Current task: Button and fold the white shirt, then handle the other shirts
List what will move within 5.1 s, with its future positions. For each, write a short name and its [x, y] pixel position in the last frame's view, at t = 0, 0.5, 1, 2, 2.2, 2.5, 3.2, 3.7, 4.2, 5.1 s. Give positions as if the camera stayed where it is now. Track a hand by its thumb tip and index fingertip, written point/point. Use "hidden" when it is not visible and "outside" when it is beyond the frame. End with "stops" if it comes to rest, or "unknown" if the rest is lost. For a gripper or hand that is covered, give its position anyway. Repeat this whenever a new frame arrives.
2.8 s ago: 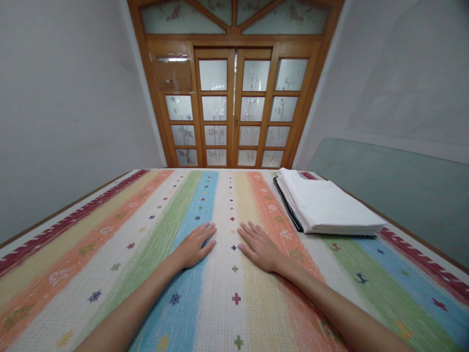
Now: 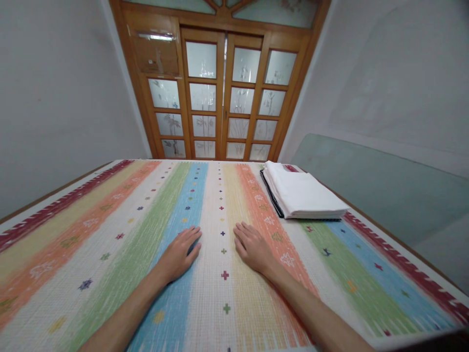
left hand: [200, 245]/[202, 233] [199, 245]/[203, 234] [199, 247]/[203, 233] [199, 248]/[203, 232] [199, 247]/[202, 233] [201, 247]/[203, 233] [201, 248]/[204, 234] [201, 248]/[204, 235] [200, 251]/[204, 238] [188, 236]/[193, 228]
right hand: [237, 240]/[232, 230] [238, 240]/[232, 231] [243, 242]/[236, 235] [245, 242]/[238, 238] [246, 243]/[238, 239] [245, 242]/[242, 242] [247, 240]/[245, 244] [246, 238]/[245, 243] [246, 236]/[246, 242] [246, 236]/[247, 240]

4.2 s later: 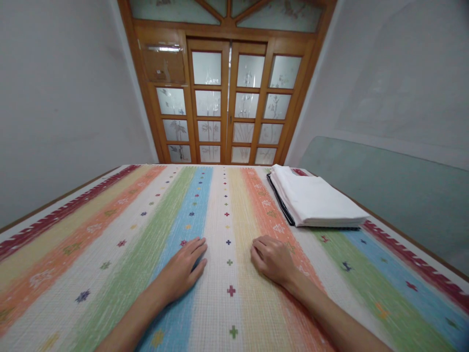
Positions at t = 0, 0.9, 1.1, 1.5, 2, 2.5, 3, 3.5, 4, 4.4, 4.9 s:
left hand: [204, 262]/[209, 248] [191, 246]/[197, 236] [190, 244]/[196, 234] [185, 238]/[189, 217] [182, 236]/[185, 214] [186, 231]/[191, 210] [186, 229]/[191, 210] [185, 227]/[183, 237] [185, 228]/[181, 239] stops
right hand: [255, 247]/[255, 253] [255, 246]/[256, 251] [254, 246]/[255, 251] [250, 241]/[252, 246] [252, 241]/[252, 246] [253, 233]/[253, 238] [255, 231]/[254, 237] [258, 233]/[258, 239] [259, 232]/[259, 239] [265, 226]/[265, 234] [290, 204]/[294, 198]

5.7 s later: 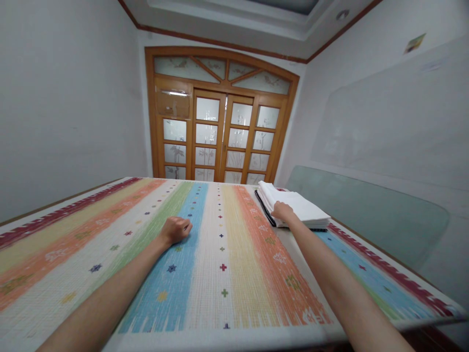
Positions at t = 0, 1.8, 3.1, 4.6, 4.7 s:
white button-up shirt: [296, 206] [223, 235] [217, 235] stops
right hand: [274, 214]/[276, 208] [244, 217]/[246, 217] [225, 207]/[224, 209] [260, 225]/[257, 227] [261, 222]/[257, 224]

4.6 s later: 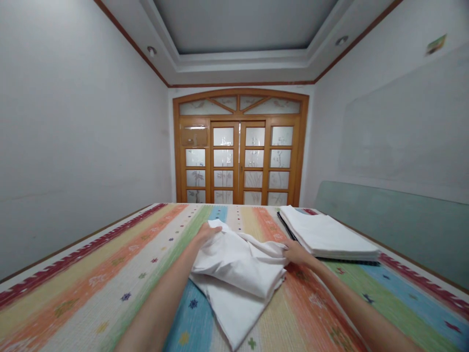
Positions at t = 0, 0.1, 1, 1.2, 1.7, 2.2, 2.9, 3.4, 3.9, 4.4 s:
white button-up shirt: [238, 271] [239, 269] [236, 242] [238, 243] [241, 243] stops
right hand: [288, 254]/[284, 256] [288, 250]/[283, 253] [284, 238]/[285, 227] [257, 240]/[253, 232] [217, 246]/[216, 242] [220, 246]/[216, 240] [216, 250]/[216, 252] [219, 251]/[218, 255] [219, 250]/[219, 253] [223, 250]/[222, 257]

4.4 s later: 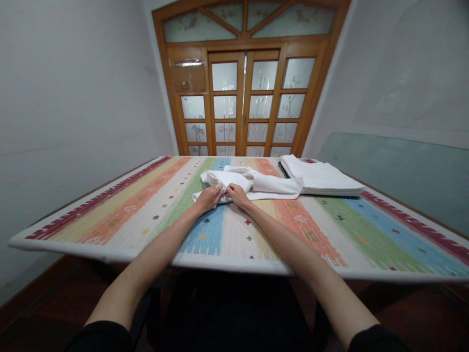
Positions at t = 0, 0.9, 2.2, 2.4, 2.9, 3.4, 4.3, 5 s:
white button-up shirt: [245, 184] [244, 185] [231, 205] [232, 206] [232, 182] [233, 192] stops
left hand: [223, 194]/[223, 196] [221, 184]/[223, 187] [216, 190]/[220, 181] [219, 189]/[223, 178] [192, 168]/[191, 163] [222, 180]/[222, 170] [221, 191]/[224, 194] [223, 193]/[224, 196]
right hand: [227, 189]/[227, 193] [233, 185]/[233, 189] [208, 184]/[215, 185] [217, 187]/[217, 186] [271, 162]/[271, 160] [220, 175]/[226, 178] [224, 190]/[226, 197] [226, 194]/[227, 201]

